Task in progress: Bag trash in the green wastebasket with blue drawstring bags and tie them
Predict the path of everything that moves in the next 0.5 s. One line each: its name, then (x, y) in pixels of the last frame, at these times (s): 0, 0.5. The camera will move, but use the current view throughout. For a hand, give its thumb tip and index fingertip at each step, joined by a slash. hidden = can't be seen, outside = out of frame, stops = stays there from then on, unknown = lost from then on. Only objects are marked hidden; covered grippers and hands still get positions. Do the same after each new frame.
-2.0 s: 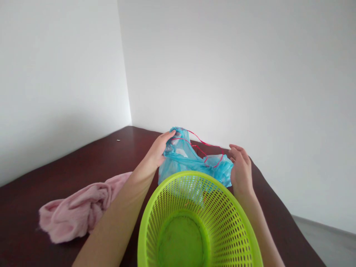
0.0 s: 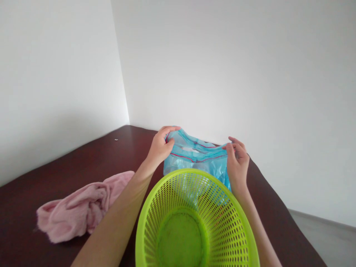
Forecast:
right hand: (229, 144)/(223, 149) (210, 153)/(213, 150)

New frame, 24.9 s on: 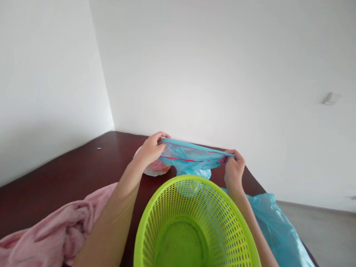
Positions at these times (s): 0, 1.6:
left hand: (165, 145)/(170, 139) (164, 145)/(157, 121)
right hand: (226, 157)/(225, 154) (218, 162)/(219, 141)

